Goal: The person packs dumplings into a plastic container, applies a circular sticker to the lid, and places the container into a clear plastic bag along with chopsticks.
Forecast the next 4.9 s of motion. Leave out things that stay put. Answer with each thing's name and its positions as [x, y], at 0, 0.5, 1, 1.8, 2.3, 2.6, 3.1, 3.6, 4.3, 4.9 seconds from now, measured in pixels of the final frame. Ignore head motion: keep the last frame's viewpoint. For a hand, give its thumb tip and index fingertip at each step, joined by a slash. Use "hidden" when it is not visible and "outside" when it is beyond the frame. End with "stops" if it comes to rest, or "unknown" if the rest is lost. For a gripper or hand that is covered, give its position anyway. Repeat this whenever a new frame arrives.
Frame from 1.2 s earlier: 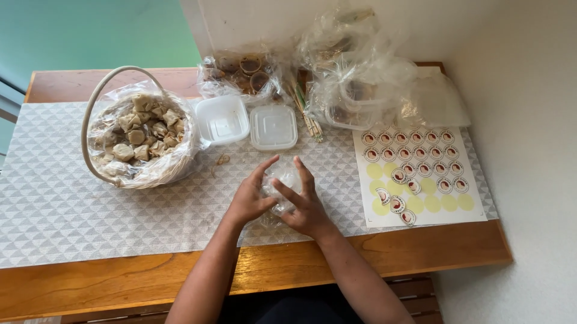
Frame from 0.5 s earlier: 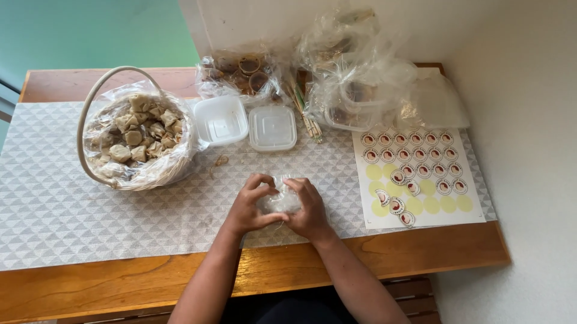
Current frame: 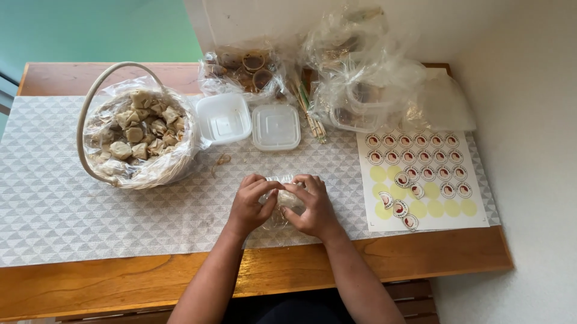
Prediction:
left hand: [279, 194]/[280, 187] [288, 205]/[276, 192] [285, 196]/[274, 191] [278, 188]/[277, 184] [279, 206]/[274, 191] [280, 195]/[271, 195] [276, 192]/[277, 188] [284, 203]/[279, 188] [280, 199]/[278, 197] [280, 204]/[284, 194]
right hand: [284, 210]/[285, 188] [287, 205]/[288, 197] [289, 199]/[295, 192] [297, 196]/[288, 189] [284, 205]/[294, 194] [285, 199]/[296, 199] [289, 190]/[289, 178] [288, 193]/[297, 192] [293, 188]/[305, 199] [289, 196]/[291, 179]

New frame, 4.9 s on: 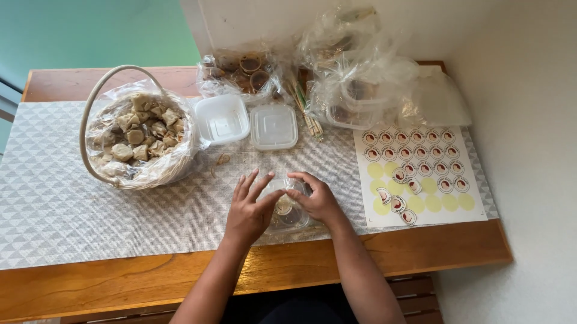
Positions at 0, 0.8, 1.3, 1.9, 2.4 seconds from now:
clear plastic bag with dumpling container and chopsticks: [285, 204] [287, 206] [291, 201] [341, 47] [374, 28]
left hand: [278, 201]/[282, 191] [277, 231]/[280, 188] [275, 226]/[285, 184] [325, 86]/[317, 31] [355, 41]/[369, 1]
right hand: [287, 193]/[288, 176] [293, 188]/[295, 175] [297, 180]/[293, 168] [305, 166]/[300, 162] [307, 163]/[302, 159]

